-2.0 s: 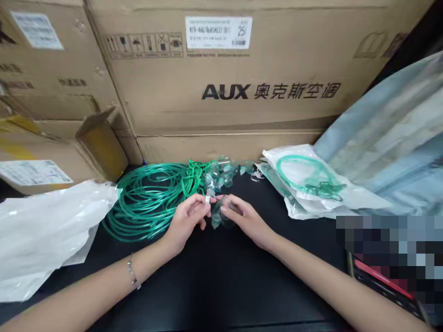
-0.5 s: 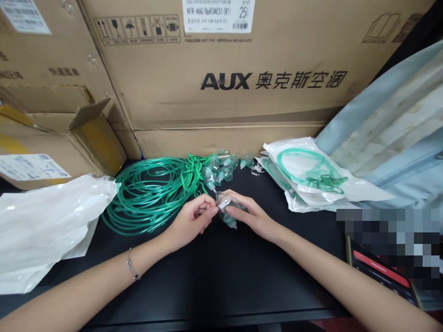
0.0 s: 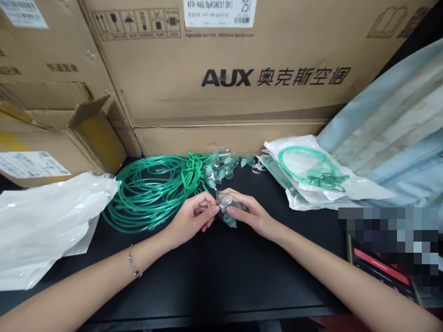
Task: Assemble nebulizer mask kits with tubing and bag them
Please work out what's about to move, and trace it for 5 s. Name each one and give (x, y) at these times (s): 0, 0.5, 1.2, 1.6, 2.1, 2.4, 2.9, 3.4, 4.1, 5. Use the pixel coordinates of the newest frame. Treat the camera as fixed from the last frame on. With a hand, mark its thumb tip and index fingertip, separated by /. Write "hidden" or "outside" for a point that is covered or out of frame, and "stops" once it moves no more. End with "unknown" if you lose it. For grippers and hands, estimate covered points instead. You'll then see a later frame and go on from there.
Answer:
clear green nebulizer mask: (230, 208) (230, 208) (228, 214) (225, 216) (220, 212) (221, 212) (222, 210) (222, 207) (229, 213) (222, 217)
left hand: (221, 206)/(213, 212) (219, 207)/(212, 212) (222, 210)/(207, 218) (221, 208)/(206, 213) (219, 203)/(206, 207) (221, 207)/(207, 209) (217, 201)/(205, 207) (218, 202)/(211, 205) (223, 210)/(219, 210) (222, 209)/(217, 208)
right hand: (227, 208)/(219, 209) (228, 203)/(221, 210) (227, 208)/(222, 220) (222, 213)/(215, 219) (215, 215)/(217, 209) (217, 219)/(221, 210) (221, 213)/(221, 204) (228, 197)/(225, 201) (227, 199)/(225, 189) (221, 208)/(222, 200)

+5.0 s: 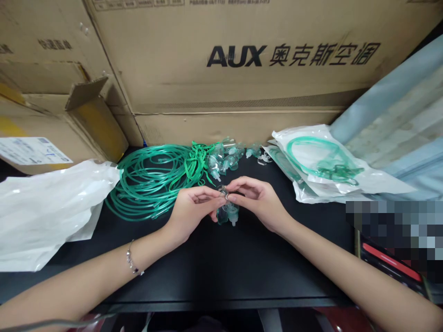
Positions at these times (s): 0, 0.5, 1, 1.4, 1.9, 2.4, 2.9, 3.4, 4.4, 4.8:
clear green nebulizer mask: (227, 207) (225, 206) (227, 213) (229, 214) (233, 229) (233, 229) (238, 221) (237, 220) (238, 215) (236, 222)
small metal nose clip: (226, 196) (225, 197) (224, 198) (226, 203) (233, 215) (231, 217) (232, 210) (234, 208) (238, 205) (230, 212)
left hand: (227, 200)/(222, 199) (224, 201)/(218, 204) (225, 205)/(219, 205) (226, 205)/(216, 210) (231, 219)/(224, 221) (229, 218)/(224, 218) (229, 213)/(228, 216) (228, 211)/(207, 206) (227, 209)/(208, 199) (228, 210)/(202, 200)
right hand: (227, 198)/(228, 190) (225, 208)/(227, 202) (225, 205)/(227, 200) (229, 203)/(227, 200) (239, 215)/(232, 206) (234, 219)/(231, 209) (233, 214)/(234, 202) (229, 218)/(236, 206) (235, 211)/(241, 201) (231, 212)/(243, 214)

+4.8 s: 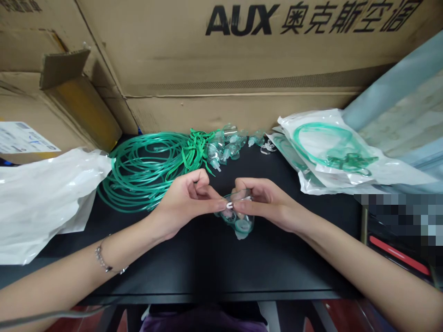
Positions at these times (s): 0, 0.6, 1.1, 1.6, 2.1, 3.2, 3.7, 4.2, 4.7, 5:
clear green nebulizer mask: (237, 216) (231, 197) (225, 204) (227, 210) (226, 211) (224, 186) (223, 186) (222, 191) stops
small metal nose clip: (230, 205) (228, 191) (227, 194) (228, 197) (229, 198) (230, 190) (227, 193) (224, 198) stops
left hand: (228, 203)/(200, 191) (224, 194)/(220, 191) (224, 191)/(221, 196) (223, 193)/(220, 199) (222, 193)/(220, 199) (225, 198)/(231, 190) (226, 196)/(225, 194) (225, 202)/(222, 202) stops
right hand: (232, 205)/(245, 207) (230, 199)/(245, 200) (229, 193)/(239, 205) (232, 195)/(234, 202) (231, 189)/(236, 193) (233, 188)/(235, 176) (231, 188)/(240, 174) (222, 199)/(234, 188) (218, 210)/(227, 195) (219, 212)/(220, 194)

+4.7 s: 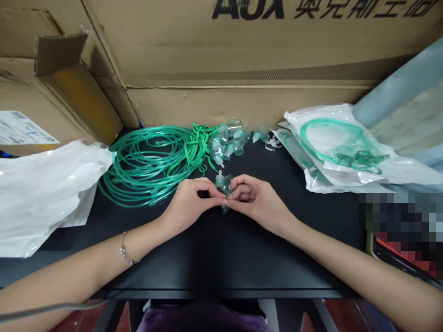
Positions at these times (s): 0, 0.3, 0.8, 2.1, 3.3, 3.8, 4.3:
clear green nebulizer mask: (224, 189) (224, 189) (229, 187) (236, 177) (241, 174) (240, 172) (244, 167)
small metal nose clip: (228, 197) (227, 194) (229, 193) (234, 185) (235, 188) (234, 185) (223, 177)
left hand: (229, 201)/(225, 201) (229, 200)/(224, 200) (230, 199)/(226, 193) (230, 193)/(225, 198) (230, 192)/(229, 191) (228, 187)/(223, 189) (229, 182)/(221, 172)
right hand: (222, 206)/(232, 192) (224, 209)/(225, 191) (224, 201)/(229, 184) (239, 183)/(229, 170) (239, 188)/(231, 169) (242, 182)/(236, 167) (241, 184)/(243, 180)

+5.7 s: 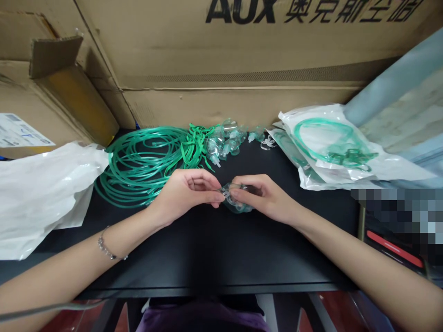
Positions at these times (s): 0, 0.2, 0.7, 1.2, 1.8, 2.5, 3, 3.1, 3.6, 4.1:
clear green nebulizer mask: (237, 199) (235, 198) (229, 201) (231, 202) (231, 183) (237, 183) (236, 185) (235, 186) (224, 182) (225, 167)
small metal nose clip: (227, 195) (225, 193) (221, 198) (221, 198) (220, 178) (225, 185) (225, 187) (224, 189) (221, 191) (223, 182)
left hand: (225, 196)/(220, 190) (226, 196)/(217, 191) (223, 201)/(220, 197) (223, 201)/(220, 200) (224, 177)/(220, 183) (226, 182)/(229, 183) (228, 186)/(228, 186) (229, 188)/(227, 188) (223, 189)/(222, 193) (222, 181)/(224, 181)
right hand: (228, 192)/(237, 204) (226, 192)/(231, 203) (223, 200)/(226, 209) (222, 200)/(227, 212) (223, 195)/(223, 178) (232, 192)/(224, 179) (229, 191)/(223, 186) (227, 193)/(222, 187) (226, 194)/(222, 191) (233, 187)/(224, 181)

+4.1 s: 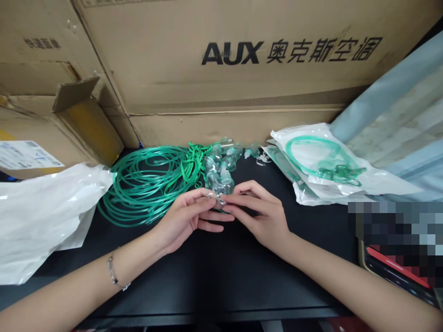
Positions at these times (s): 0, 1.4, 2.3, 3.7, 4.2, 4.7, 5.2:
clear green nebulizer mask: (220, 186) (213, 192) (214, 196) (224, 202) (228, 219) (226, 213) (226, 215)
small metal nose clip: (219, 200) (221, 209) (221, 211) (213, 203) (221, 209) (218, 203) (223, 204)
left hand: (218, 199)/(220, 200) (222, 211)/(226, 213) (222, 215)/(230, 217) (218, 196)/(224, 204) (227, 216)/(230, 222) (221, 218)/(222, 213) (221, 215)/(226, 215)
right hand: (228, 206)/(220, 200) (228, 212)/(221, 213) (223, 215)/(224, 219) (224, 216)/(219, 188) (223, 208)/(227, 212) (228, 196)/(225, 201) (230, 198)/(226, 202)

